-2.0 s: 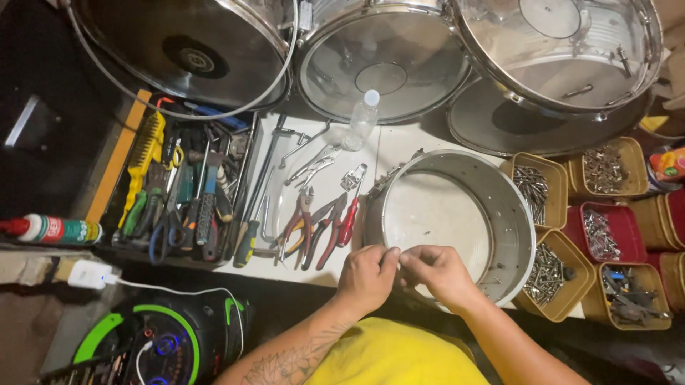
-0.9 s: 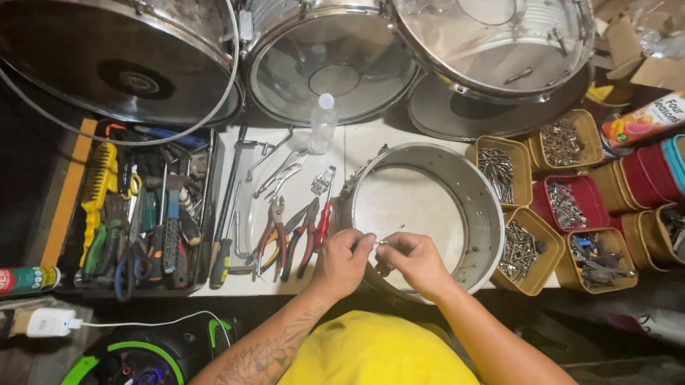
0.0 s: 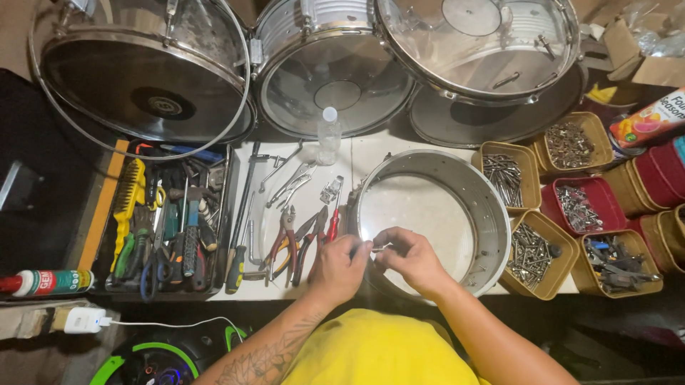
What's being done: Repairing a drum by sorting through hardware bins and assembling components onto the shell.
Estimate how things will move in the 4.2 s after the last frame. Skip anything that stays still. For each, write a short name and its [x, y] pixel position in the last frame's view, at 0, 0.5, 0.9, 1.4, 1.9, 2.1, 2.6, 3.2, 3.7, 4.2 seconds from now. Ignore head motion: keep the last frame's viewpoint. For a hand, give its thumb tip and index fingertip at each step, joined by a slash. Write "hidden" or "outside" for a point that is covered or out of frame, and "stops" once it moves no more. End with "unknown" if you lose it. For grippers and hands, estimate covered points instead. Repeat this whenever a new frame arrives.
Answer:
small thin screw: [378, 249] [369, 251] [371, 256] [369, 263] [370, 283] [370, 288] [366, 285] [374, 274] [378, 254] [383, 264]
left hand: [370, 244]/[364, 255] [361, 248]/[357, 262] [366, 262]/[366, 257] [375, 276]/[369, 262] [370, 289]/[370, 286] [362, 286]/[364, 295] [364, 288]/[362, 284] [371, 281]/[371, 275] [375, 263]/[370, 249] [384, 268]/[385, 262]
right hand: [374, 253]/[374, 244] [372, 253]/[370, 261] [374, 255]/[373, 259] [374, 268]/[379, 255] [374, 289]/[377, 275] [370, 297]/[373, 283] [365, 293]/[370, 280] [377, 280]/[380, 268] [382, 257]/[386, 244] [385, 266]/[390, 261]

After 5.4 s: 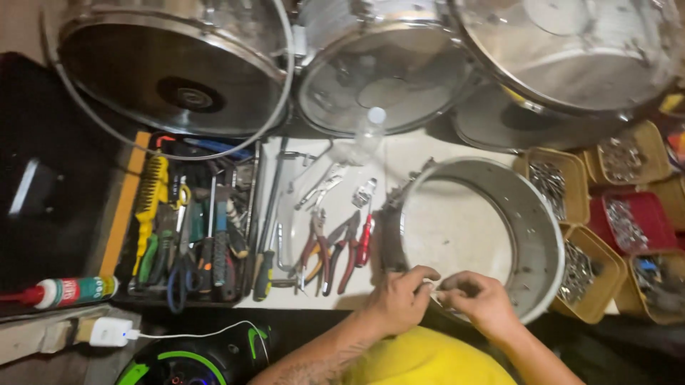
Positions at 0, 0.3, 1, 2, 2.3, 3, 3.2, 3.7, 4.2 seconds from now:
grey metal drum shell: [474, 242] [474, 242] [474, 242] [492, 246] [526, 276] [498, 261] [505, 255] [518, 266] [500, 252]
small thin screw: [435, 293] [428, 281] hidden hidden hidden [644, 149] [617, 168] [554, 215] hidden
left hand: [428, 285]/[437, 276] [425, 266]/[427, 267] [423, 269]/[423, 268] [553, 315]/[542, 306] [607, 288]/[597, 280] [638, 157]/[624, 153] [616, 210]/[616, 203] [544, 221]/[548, 213] [482, 175]/[482, 165]
right hand: [440, 296]/[441, 290] [441, 286]/[442, 284] [525, 269]/[522, 265] [628, 318]/[623, 311] outside/[679, 267] [585, 246]/[572, 236] [604, 243]/[591, 234] [602, 229]/[588, 223] [558, 277]/[544, 265]

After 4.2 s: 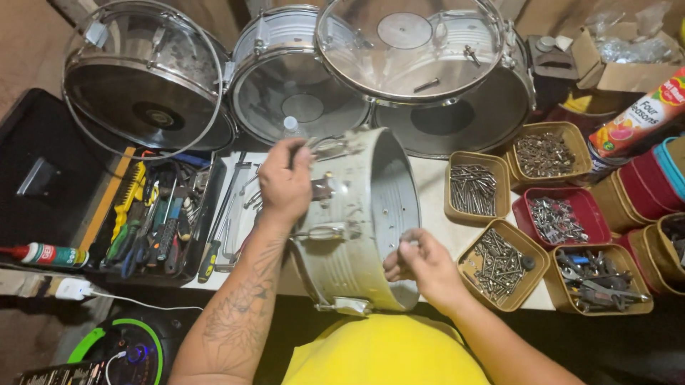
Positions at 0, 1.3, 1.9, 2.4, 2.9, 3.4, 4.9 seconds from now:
grey metal drum shell: [355, 222] [384, 230] stops
chrome snare strainer: [302, 195] [302, 195] [302, 195] [302, 195] [298, 193] [294, 191] [385, 228]
small thin screw: hidden hidden [374, 247] [381, 255] [387, 257] [410, 250] [397, 251]
left hand: [301, 148]/[306, 142] [302, 221]/[304, 219] [370, 248]/[371, 243] [378, 253]/[376, 251] [311, 183]/[310, 181] [291, 193]/[289, 190] [391, 251]/[392, 247]
right hand: [407, 243]/[403, 237] [432, 264]/[436, 256] [390, 259]/[390, 252] [381, 264]/[376, 256] [380, 268]/[379, 269] [401, 260]/[405, 258] [400, 257]/[397, 248]

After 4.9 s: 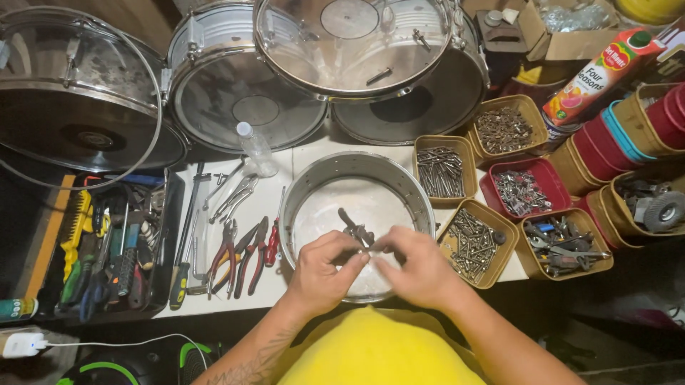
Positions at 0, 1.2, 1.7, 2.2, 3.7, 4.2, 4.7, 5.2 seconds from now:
chrome snare strainer: [356, 230] [400, 251] [401, 255] [404, 263] [432, 282] [428, 284] [402, 249] [402, 246]
left hand: [364, 255]/[366, 251] [382, 273]/[387, 265] [383, 280]/[392, 269] [385, 288]/[389, 274] [394, 296]/[396, 290] [391, 292]/[407, 291] [370, 253]/[374, 256] [389, 264]/[392, 267]
right hand: [375, 259]/[371, 250] [407, 266]/[386, 244] [403, 268]/[388, 249] [410, 278]/[390, 255] [457, 300]/[417, 263] [455, 301]/[413, 266] [427, 220]/[397, 240] [435, 218]/[404, 235]

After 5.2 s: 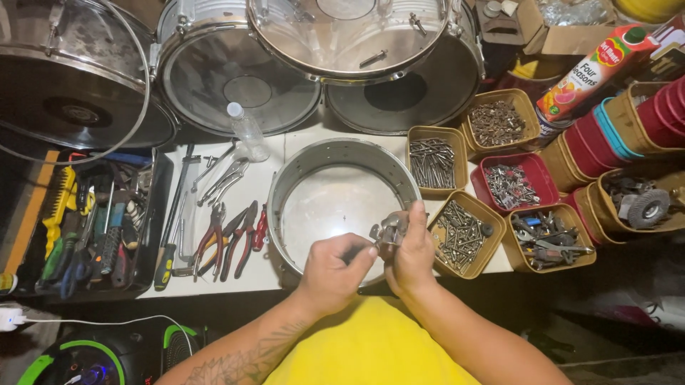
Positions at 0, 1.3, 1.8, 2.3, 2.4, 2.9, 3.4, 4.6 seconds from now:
chrome snare strainer: [389, 232] [374, 240] [363, 245] [355, 264] [353, 260] [356, 255] [377, 229] [352, 225]
left hand: [374, 250]/[377, 253] [366, 277]/[360, 235] [364, 273]/[362, 242] [354, 270]/[361, 267] [354, 269]/[359, 264] [360, 272]/[361, 265] [340, 229]/[341, 227] [239, 261]/[243, 252]
right hand: [423, 207]/[391, 222] [389, 212]/[378, 248] [380, 225]/[377, 253] [357, 240]/[364, 256] [352, 240]/[362, 252] [348, 245]/[365, 245] [357, 227]/[378, 248] [351, 218]/[367, 222]

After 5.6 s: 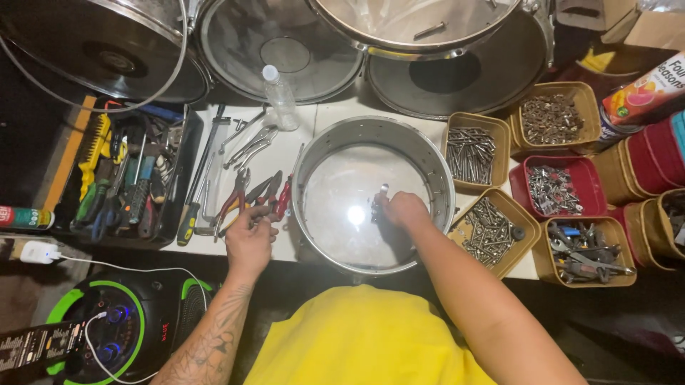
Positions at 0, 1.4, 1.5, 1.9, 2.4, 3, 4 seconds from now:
grey metal drum shell: [372, 196] [373, 190] [373, 186] [372, 181] [370, 180] [371, 167] [372, 167]
chrome snare strainer: [380, 203] [387, 186] stops
left hand: [264, 222]/[268, 212] [348, 241]/[361, 233] [352, 238]/[365, 231] [353, 230]/[362, 224] [310, 195]/[296, 198] [319, 199]/[302, 205] [301, 247]/[301, 234]
right hand: [380, 199]/[396, 215] [403, 234]/[398, 236] [406, 226]/[401, 228] [423, 195]/[417, 194] [409, 238]/[410, 260] [420, 204]/[428, 218] [450, 242]/[437, 219]

